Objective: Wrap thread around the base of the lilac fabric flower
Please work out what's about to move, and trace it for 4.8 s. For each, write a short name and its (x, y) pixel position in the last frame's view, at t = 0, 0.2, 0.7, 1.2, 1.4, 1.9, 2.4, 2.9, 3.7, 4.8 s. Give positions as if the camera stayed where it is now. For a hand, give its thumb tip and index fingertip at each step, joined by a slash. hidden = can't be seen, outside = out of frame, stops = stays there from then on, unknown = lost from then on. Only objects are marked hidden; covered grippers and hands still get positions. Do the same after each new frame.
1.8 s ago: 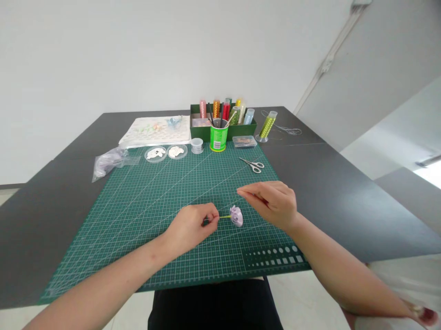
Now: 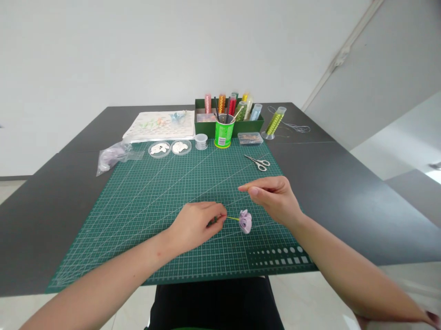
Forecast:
lilac fabric flower with green stem: (245, 222) (253, 235) (256, 231) (244, 209) (244, 206) (237, 195) (235, 200) (231, 199) (230, 188) (235, 183)
thin green thread: (234, 203) (234, 203) (230, 205) (221, 207) (221, 207) (215, 207) (214, 210) hidden hidden hidden
left hand: (221, 217)/(223, 221) (228, 227)/(228, 231) (227, 224)/(228, 229) (215, 206)/(216, 209) (215, 205)/(217, 208) (215, 197)/(213, 203) (216, 198)/(215, 206) (214, 197)/(214, 201) (215, 190)/(212, 202) (222, 197)/(221, 202)
right hand: (245, 190)/(238, 190) (237, 183)/(232, 183) (228, 189)/(224, 190) (220, 210)/(216, 213) (219, 210)/(216, 214) (217, 220)/(210, 220) (215, 224)/(209, 226) (226, 194)/(231, 199) (217, 200)/(211, 185) (219, 194)/(222, 197)

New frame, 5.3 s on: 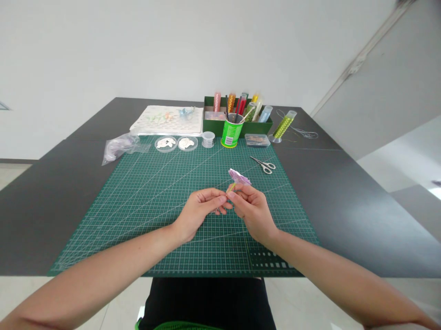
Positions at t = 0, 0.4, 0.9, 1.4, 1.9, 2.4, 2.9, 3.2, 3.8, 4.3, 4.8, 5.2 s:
lilac fabric flower with green stem: (239, 178) (240, 179) (234, 175) (253, 213) (244, 190) (233, 180) (240, 213) (247, 221) (256, 216) (238, 179) (227, 168) (228, 173)
thin green thread: hidden hidden (221, 194) (229, 203) (221, 200) (219, 199) (230, 204) (232, 207) (232, 203) (222, 193) (218, 192) (219, 195)
left hand: (228, 198)/(229, 202) (228, 197)/(227, 204) (219, 189)/(217, 196) (229, 210)/(223, 218) (221, 197)/(215, 205) (211, 190)/(208, 198) (216, 212)/(215, 218) (219, 222)/(218, 227) (227, 218)/(218, 223) (217, 188)/(212, 198) (208, 180)/(206, 189) (208, 183)/(206, 192)
right hand: (227, 191)/(227, 195) (227, 192)/(228, 197) (227, 202)/(223, 206) (228, 197)/(228, 199) (222, 207)/(222, 209) (228, 216)/(222, 214) (238, 202)/(230, 203) (237, 196)/(232, 198) (234, 190)/(234, 195) (229, 198)/(228, 205) (230, 206)/(225, 208) (231, 211)/(229, 210)

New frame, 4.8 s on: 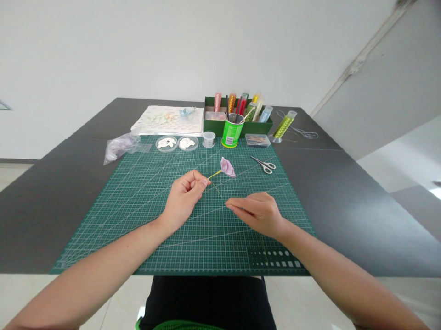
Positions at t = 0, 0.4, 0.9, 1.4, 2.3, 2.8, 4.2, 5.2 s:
lilac fabric flower with green stem: (227, 168) (228, 173) (236, 196) (250, 228) (259, 231) (247, 197) (238, 201) (256, 223)
thin green thread: (218, 192) (219, 195) (228, 201) (233, 210) (231, 211) hidden (233, 202) (230, 202)
left hand: (208, 180)/(206, 189) (208, 183)/(206, 191) (215, 203)/(212, 208) (221, 227)/(221, 230) (226, 226)/(218, 231) (220, 201)/(211, 210) (214, 204)/(213, 209) (227, 220)/(225, 227)
right hand: (230, 205)/(225, 207) (231, 210)/(229, 210) (239, 205)/(233, 206) (240, 198)/(236, 200) (233, 195)/(230, 199) unknown

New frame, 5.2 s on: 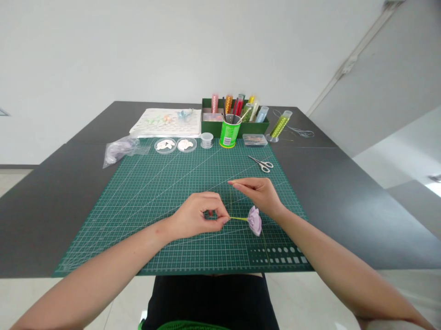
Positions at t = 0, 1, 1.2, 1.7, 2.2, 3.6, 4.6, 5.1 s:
lilac fabric flower with green stem: (254, 220) (238, 185) (234, 180) (227, 169) (222, 165) (233, 186) (228, 173) (218, 163)
thin green thread: (229, 201) (219, 195) (217, 195) (213, 194) (212, 196) (218, 173) (210, 180) (205, 183)
left hand: (226, 218)/(224, 225) (213, 191)/(212, 199) (209, 187)/(208, 196) (203, 180)/(203, 187) (199, 177)/(201, 185) (210, 192)/(211, 198) (205, 181)/(204, 189) (197, 174)/(198, 180)
right hand: (232, 185)/(226, 184) (225, 203)/(220, 202) (224, 206)/(218, 205) (223, 213)/(216, 212) (224, 222)/(216, 221) (227, 162)/(220, 162) (212, 181)/(209, 182) (213, 196)/(208, 199)

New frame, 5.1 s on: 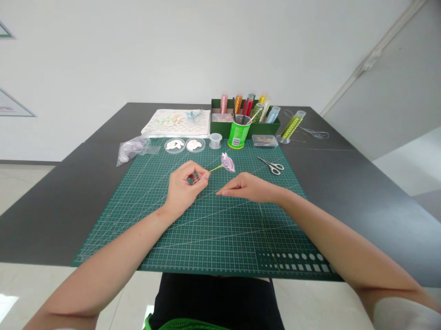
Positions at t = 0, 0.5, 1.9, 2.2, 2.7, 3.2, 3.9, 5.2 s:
lilac fabric flower with green stem: (227, 163) (229, 165) (247, 187) (234, 168) (222, 158) (223, 160) (244, 201) (252, 207)
thin green thread: (214, 183) (219, 190) (227, 186) (221, 181) (216, 180) (217, 182) (230, 192) (232, 189)
left hand: (206, 174)/(207, 180) (207, 175)/(209, 181) (221, 192)/(219, 200) (212, 178)/(211, 185) (202, 171)/(204, 177) (203, 173)/(205, 179) (221, 198)/(220, 204) (226, 206)/(223, 213)
right hand: (221, 197)/(216, 199) (231, 208)/(240, 219) (227, 180)/(234, 183) (225, 185)/(233, 190) (224, 194)/(226, 197) (226, 196)/(230, 200) (234, 186)/(235, 191) (236, 172)/(236, 175)

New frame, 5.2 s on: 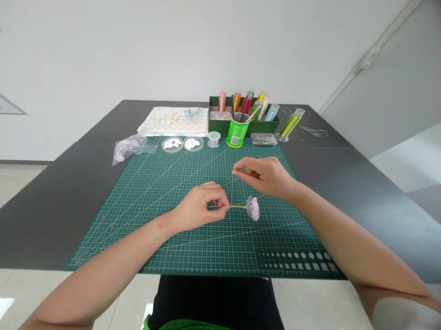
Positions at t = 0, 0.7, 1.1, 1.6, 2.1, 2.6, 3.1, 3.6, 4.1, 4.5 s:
lilac fabric flower with green stem: (252, 208) (248, 190) (244, 184) (245, 185) (243, 183) (236, 172) (243, 180) (252, 201) (254, 206) (241, 179)
thin green thread: (232, 190) (225, 190) hidden hidden hidden hidden (221, 183) (230, 188) (228, 192) (218, 185)
left hand: (226, 207)/(223, 214) (220, 195)/(218, 202) (217, 190)/(216, 199) (220, 188)/(217, 195) (217, 185)/(214, 192) (212, 179)/(210, 187) (215, 184)/(216, 191) (226, 198)/(225, 204) (226, 201)/(226, 207) (212, 183)/(212, 190)
right hand: (236, 172)/(236, 175) (223, 189)/(231, 192) (217, 212)/(225, 211) (207, 207)/(214, 207) (230, 173)/(230, 165) (218, 184)/(211, 185) (218, 182)/(224, 188) (227, 176)/(230, 181) (224, 181)/(229, 186) (218, 186)/(223, 190)

